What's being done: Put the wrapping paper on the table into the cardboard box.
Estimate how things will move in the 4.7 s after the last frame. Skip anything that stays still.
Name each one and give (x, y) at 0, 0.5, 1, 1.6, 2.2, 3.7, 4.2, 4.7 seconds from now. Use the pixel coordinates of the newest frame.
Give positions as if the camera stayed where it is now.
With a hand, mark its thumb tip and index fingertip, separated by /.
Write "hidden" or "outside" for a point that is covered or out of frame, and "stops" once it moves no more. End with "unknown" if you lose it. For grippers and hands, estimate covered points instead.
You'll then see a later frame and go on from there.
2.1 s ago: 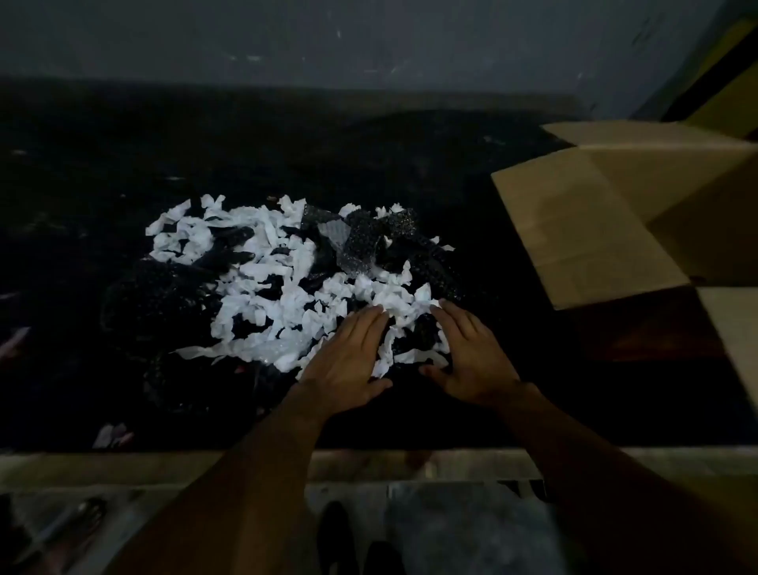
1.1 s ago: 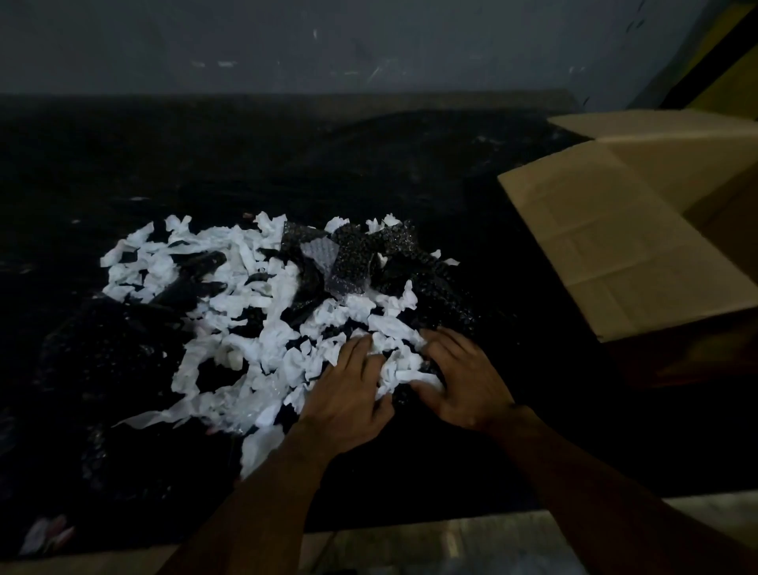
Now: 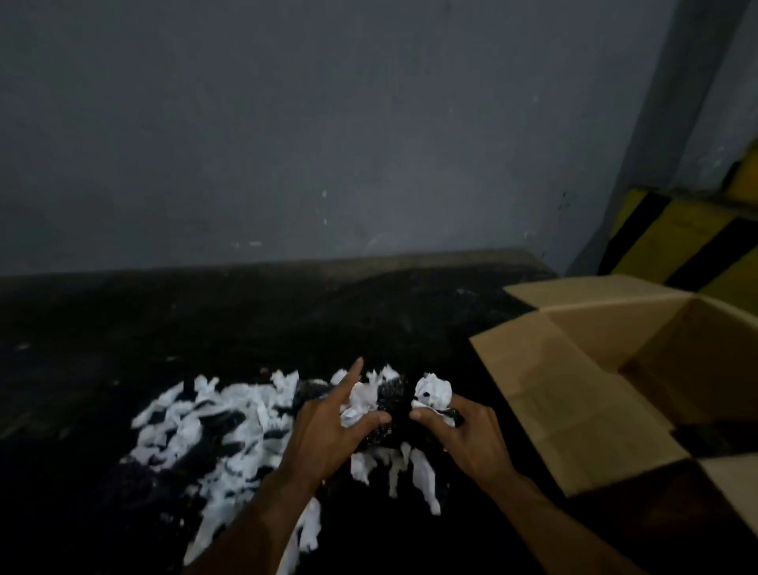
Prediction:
bunch of white paper scraps and black wrap: (397, 401) (430, 293) (632, 270) (689, 302) (605, 351) (591, 362) (591, 362) hidden
left hand: (386, 412)/(359, 354) (410, 296)/(384, 226) (666, 258)/(631, 180) outside/(715, 239) (679, 329)/(633, 305) (547, 392)/(471, 346) outside outside
right hand: (414, 413)/(418, 406) (454, 293)/(461, 290) (697, 272)/(698, 266) outside (692, 328)/(682, 328) (565, 354)/(548, 310) (356, 564)/(361, 478) (296, 564)/(290, 508)

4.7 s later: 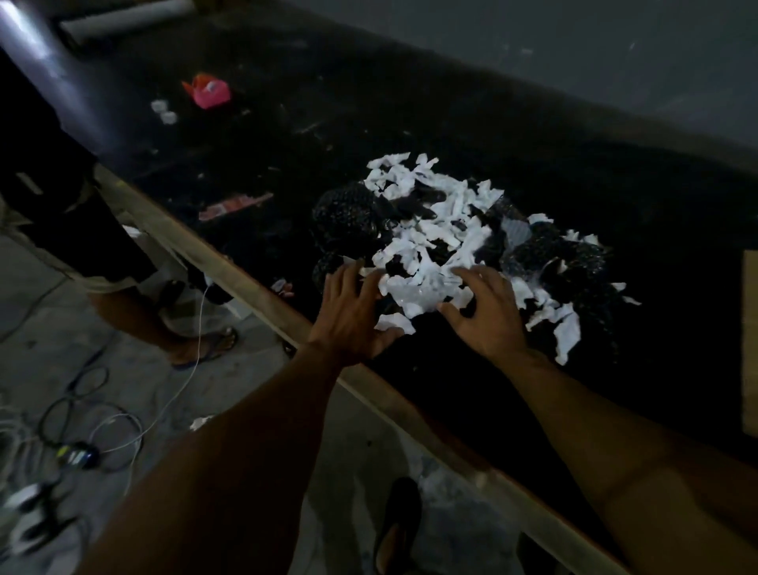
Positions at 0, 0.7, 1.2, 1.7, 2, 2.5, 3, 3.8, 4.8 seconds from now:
handful of white paper scraps: (415, 290) (427, 289) (439, 296) (442, 306) (449, 307) (455, 317) (463, 306) (492, 262) outside
left hand: (406, 329)/(379, 272) (419, 311)/(415, 264) (410, 291)/(416, 277) (432, 304)/(422, 290) (420, 304)/(415, 300) (434, 305)/(421, 304) (444, 294)/(444, 270) (479, 228)/(466, 240) outside
right hand: (440, 302)/(454, 270) (439, 297)/(445, 263) (463, 315)/(466, 297) (480, 314)/(453, 286) (481, 327)/(467, 289) (469, 337)/(483, 318) (491, 322)/(496, 294) (534, 271)/(523, 266) outside

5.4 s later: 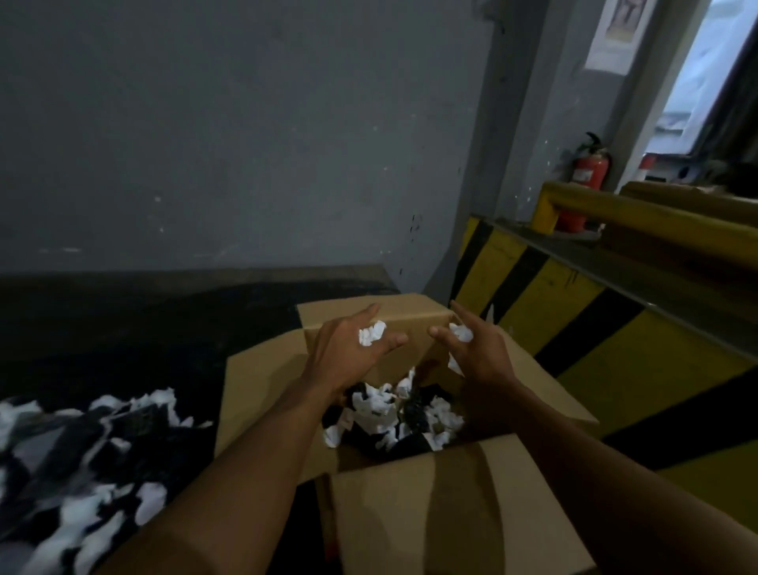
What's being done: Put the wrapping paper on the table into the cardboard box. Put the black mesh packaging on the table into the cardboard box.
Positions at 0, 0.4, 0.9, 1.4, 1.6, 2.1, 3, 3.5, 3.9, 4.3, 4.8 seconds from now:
handful of white paper scraps: (412, 334) (443, 351) (423, 393) (423, 393) (423, 393) (423, 393) hidden hidden hidden hidden hidden
black mesh strip with white paper scraps: (62, 539) (62, 539) (62, 539) (62, 539) (62, 539) (62, 539) (62, 539) (62, 539) (62, 539) (93, 537) (86, 518)
left hand: (406, 333)/(375, 304) (390, 337)/(390, 356) (391, 362)/(387, 372) (380, 355)/(378, 361) (378, 349)/(369, 348) (335, 365)/(307, 334) outside outside outside/(55, 508) (76, 565)/(64, 566) (61, 545)/(48, 555)
right hand: (428, 324)/(447, 303) (424, 344)/(433, 338) (420, 355)/(427, 368) (424, 332)/(421, 357) (423, 328)/(416, 341) (379, 345)/(386, 321) outside/(36, 533) (70, 535)/(106, 471) (109, 525)/(133, 451) (115, 530)/(142, 502) (126, 509)/(140, 501)

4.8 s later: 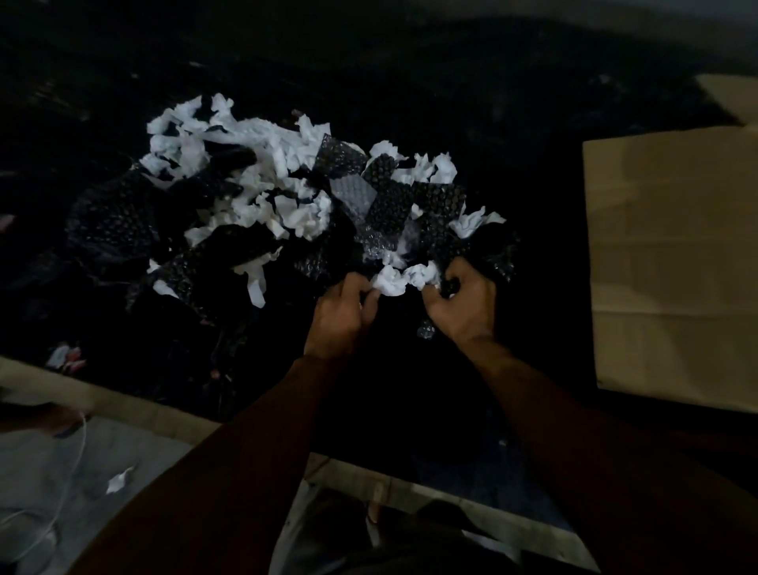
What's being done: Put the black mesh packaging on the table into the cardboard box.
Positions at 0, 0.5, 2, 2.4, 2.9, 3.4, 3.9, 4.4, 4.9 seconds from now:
black mesh strip with white paper scraps: (405, 282) (413, 260) (413, 317) (396, 332) (606, 321) hidden outside outside outside
left hand: (377, 292)/(365, 293) (360, 243)/(345, 237) (371, 317)/(365, 291) (369, 331)/(353, 316) (505, 309)/(445, 186) outside outside outside outside
right hand: (427, 285)/(446, 286) (461, 247)/(449, 251) (425, 333)/(427, 305) (411, 343)/(427, 309) (631, 317)/(698, 206) outside outside outside outside

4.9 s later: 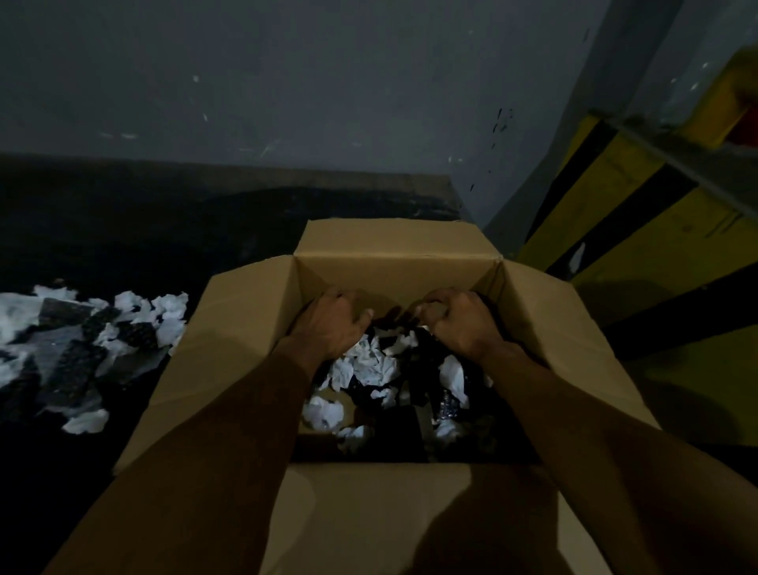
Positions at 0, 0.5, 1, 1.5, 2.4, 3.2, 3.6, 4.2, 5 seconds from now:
left hand: (371, 307)/(356, 294) (351, 313)/(319, 271) outside outside outside outside outside outside outside
right hand: (417, 305)/(422, 309) (396, 299)/(409, 271) (75, 470)/(120, 395) outside outside outside outside outside outside

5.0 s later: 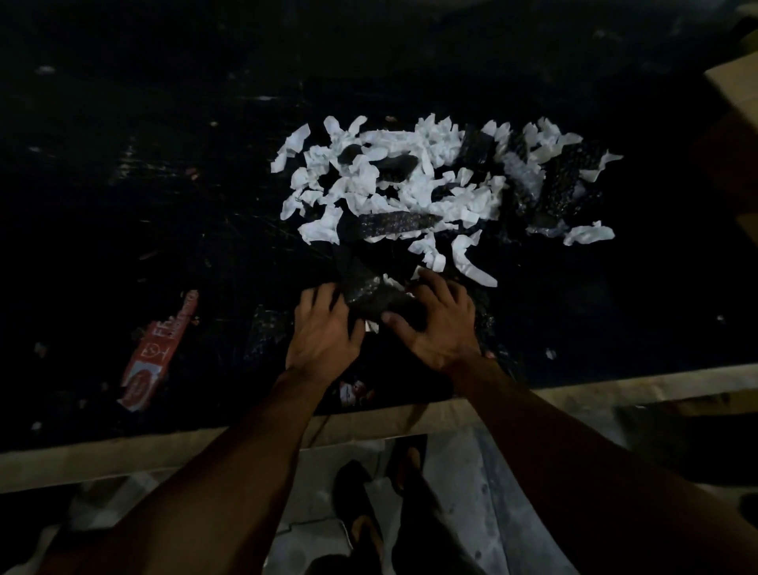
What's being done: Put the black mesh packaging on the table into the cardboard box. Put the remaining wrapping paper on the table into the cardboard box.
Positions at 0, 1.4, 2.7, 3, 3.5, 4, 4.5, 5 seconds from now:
black mesh packaging piece: (381, 302) (582, 14) outside outside outside outside stops
left hand: (358, 320)/(346, 299) (537, 24)/outside outside outside outside outside outside outside
right hand: (389, 313)/(406, 289) (593, 66)/outside outside outside outside outside outside outside

